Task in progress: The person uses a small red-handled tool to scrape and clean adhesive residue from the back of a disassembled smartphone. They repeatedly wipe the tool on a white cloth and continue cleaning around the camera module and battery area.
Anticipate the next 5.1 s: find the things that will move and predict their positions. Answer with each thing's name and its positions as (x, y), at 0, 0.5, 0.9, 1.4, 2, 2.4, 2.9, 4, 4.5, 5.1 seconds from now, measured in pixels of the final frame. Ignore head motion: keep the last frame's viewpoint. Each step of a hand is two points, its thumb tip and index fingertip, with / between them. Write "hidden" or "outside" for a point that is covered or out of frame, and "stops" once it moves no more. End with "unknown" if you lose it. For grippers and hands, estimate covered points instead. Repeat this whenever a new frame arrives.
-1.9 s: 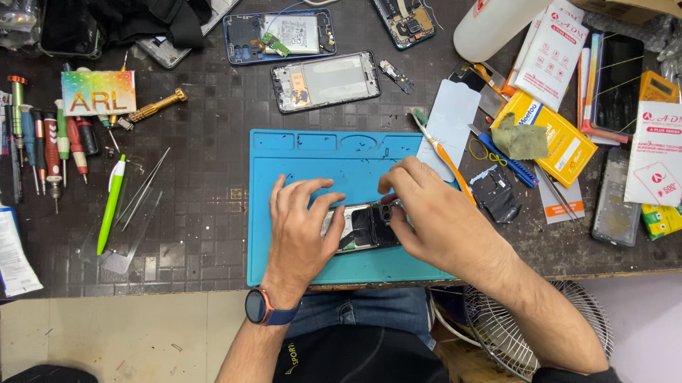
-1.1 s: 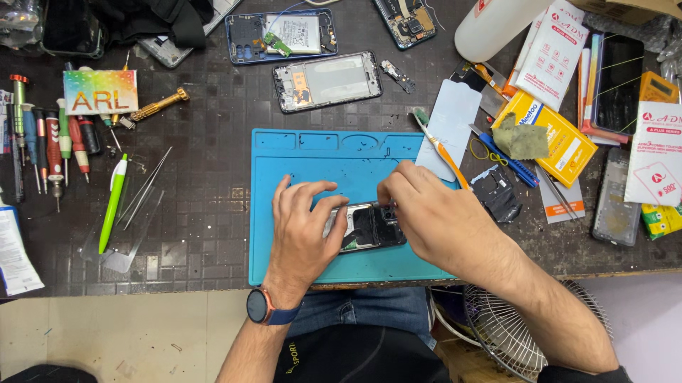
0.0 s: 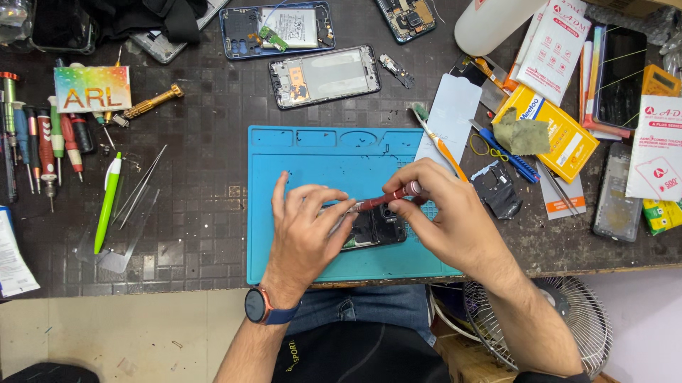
red-handled precision screwdriver: (386, 198) (419, 189) (415, 192) (409, 193) (392, 197) (394, 195) hidden (398, 192) (394, 194) (439, 189)
left hand: (353, 217)/(351, 203) (339, 206)/(335, 180) (340, 207)/(334, 181) (339, 207)/(335, 183) (340, 207)/(334, 181) (339, 208)/(335, 182) (340, 208)/(336, 183) (339, 209)/(335, 184) (351, 219)/(344, 192) (334, 202)/(330, 184)
right hand: (394, 204)/(391, 190) (418, 190)/(433, 169) (413, 193)/(427, 172) (397, 194)/(417, 181) (390, 208)/(392, 188) (396, 208)/(392, 183) (397, 194)/(399, 178) (399, 205)/(396, 171) (400, 202)/(400, 186) (419, 193)/(459, 167)

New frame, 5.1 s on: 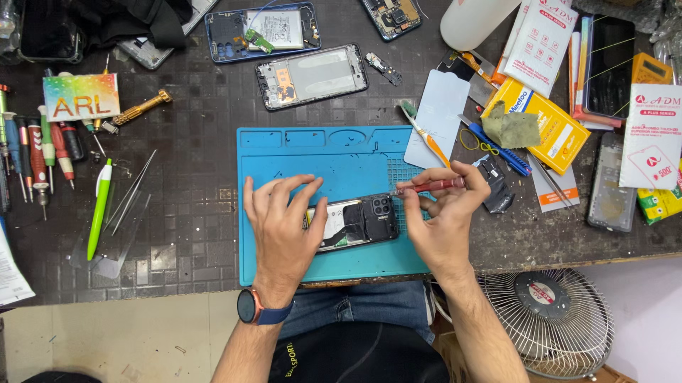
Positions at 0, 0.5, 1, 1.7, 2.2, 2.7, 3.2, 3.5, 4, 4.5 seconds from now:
red-handled precision screwdriver: (430, 186) (419, 190) (404, 191) (407, 191) (413, 198) (414, 201) (419, 197) (419, 198) (428, 198) (413, 208)
left hand: (326, 203)/(321, 184) (325, 203)/(320, 184) (327, 205)/(322, 186) (364, 259)/(350, 204) (365, 261)/(351, 205) (366, 261)/(350, 206) (366, 262)/(351, 206) (366, 261)/(351, 206) (368, 256)/(351, 207) (349, 224)/(347, 220)
right hand: (411, 191)/(449, 163) (404, 196)/(432, 171) (411, 195)/(395, 172) (404, 200)/(417, 182) (414, 206)/(436, 193) (400, 210)/(433, 195) (413, 208)/(441, 188) (409, 207)/(441, 188) (408, 208)/(460, 180) (393, 217)/(446, 192)

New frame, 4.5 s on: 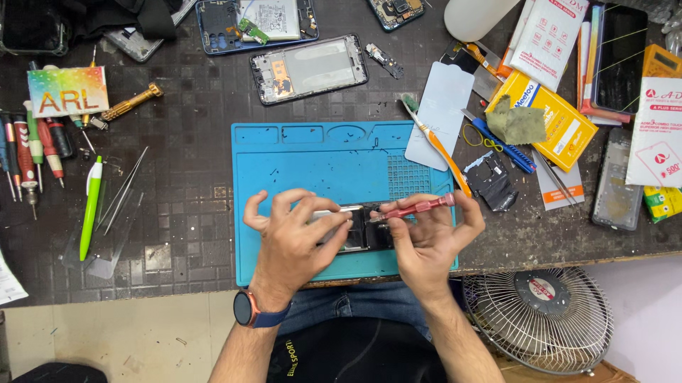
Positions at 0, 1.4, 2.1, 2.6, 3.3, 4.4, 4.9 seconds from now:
red-handled precision screwdriver: (413, 209) (404, 237) (411, 228) (414, 235) (416, 233) (445, 222) (434, 227)
left hand: (347, 224)/(345, 221) (322, 202)/(312, 188) (321, 202)/(312, 189) (322, 203)/(313, 194) (322, 203)/(314, 195) (375, 241)/(372, 229) (387, 233)/(386, 226)
right hand: (393, 217)/(447, 192) (393, 244)/(420, 238) (405, 236)/(433, 225) (393, 236)/(435, 231) (395, 237)/(439, 228) (421, 231)/(481, 210) (411, 233)/(466, 220)

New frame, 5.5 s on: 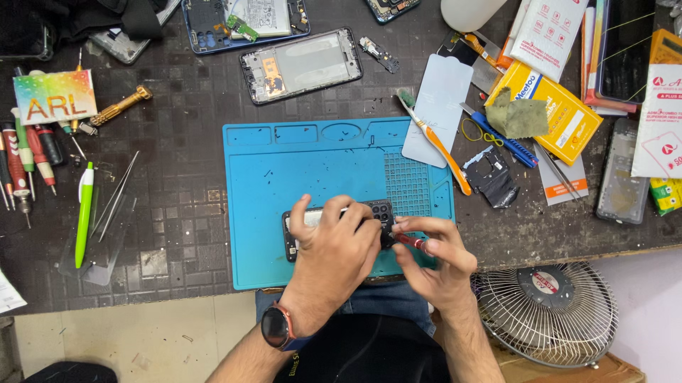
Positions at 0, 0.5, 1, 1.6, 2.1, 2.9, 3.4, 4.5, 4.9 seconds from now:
black smartphone with exposed battery and camera module: (339, 231) (340, 230) (339, 231) (338, 233) (338, 233) (338, 232) (337, 243) stops
left hand: (377, 235)/(373, 229) (316, 212)/(311, 211) (310, 213)/(305, 213) (307, 215)/(302, 215) (309, 216)/(304, 215) (308, 216)/(303, 215) (304, 224)/(298, 221) (297, 231)/(295, 228) (298, 227)/(296, 225)
right hand: (395, 247)/(429, 241) (391, 255)/(424, 245) (404, 245)/(428, 241) (419, 252)/(416, 229) (421, 255)/(414, 237) (421, 257)/(409, 238) (420, 268)/(405, 244) (399, 262)/(411, 249) (404, 260)/(404, 241)

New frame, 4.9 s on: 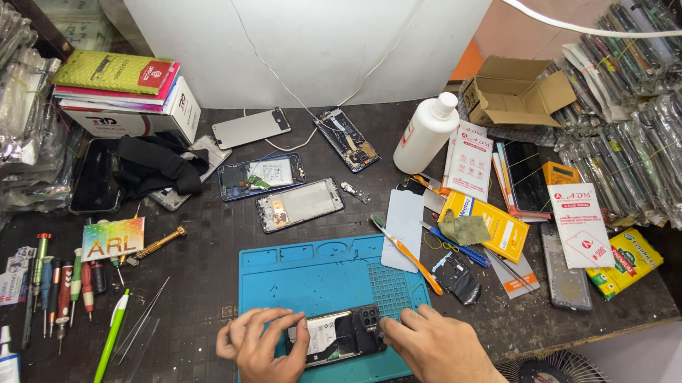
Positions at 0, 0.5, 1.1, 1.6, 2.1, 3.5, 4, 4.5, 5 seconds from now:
red-handled precision screwdriver: hidden hidden hidden hidden hidden (394, 323) (370, 339) (356, 339) (367, 339)
black smartphone with exposed battery and camera module: (335, 335) (336, 332) (336, 331) (336, 330) (335, 329) (335, 321) (331, 323) stops
left hand: (301, 323)/(299, 321) (300, 322)/(297, 317) (304, 320)/(297, 315) (302, 316)/(297, 313) (304, 318)/(299, 313) (315, 309)/(316, 301) (307, 307)/(307, 300) stops
right hand: (394, 344)/(391, 326) (394, 342)/(396, 326) (403, 342)/(391, 329) (405, 347)/(389, 333) (400, 339)/(390, 325) (378, 332)/(409, 299) (366, 350)/(371, 343) (364, 346)/(352, 335) (370, 346)/(378, 339)

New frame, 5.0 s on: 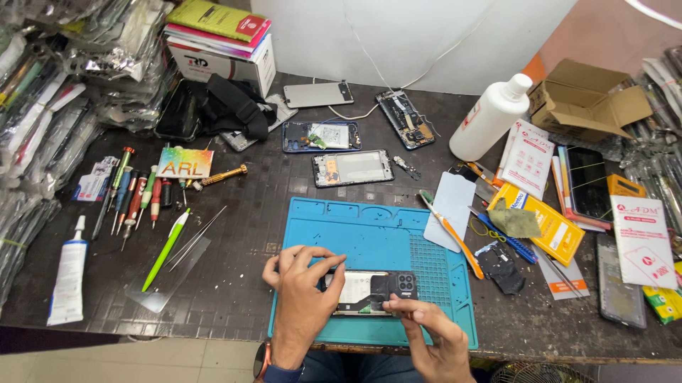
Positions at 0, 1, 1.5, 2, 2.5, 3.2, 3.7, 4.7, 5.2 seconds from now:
red-handled precision screwdriver: (403, 310) (417, 312) (415, 311) (417, 313) (415, 318) (421, 307) (419, 309) (450, 301) (445, 300)
left hand: (344, 270)/(343, 261) (343, 268)/(342, 262) (340, 269)/(341, 259) (334, 265)/(329, 279) (337, 266)/(331, 259) (338, 263)/(329, 251) (344, 268)/(335, 255) (373, 294)/(376, 284) (342, 262)/(345, 249)
right hand: (403, 320)/(417, 308) (408, 319)/(438, 308) (407, 321)/(434, 305) (404, 320)/(437, 307) (399, 324)/(431, 314) (415, 313)/(441, 301) (407, 316)/(439, 303) (441, 302)/(481, 296) (434, 306)/(468, 292)

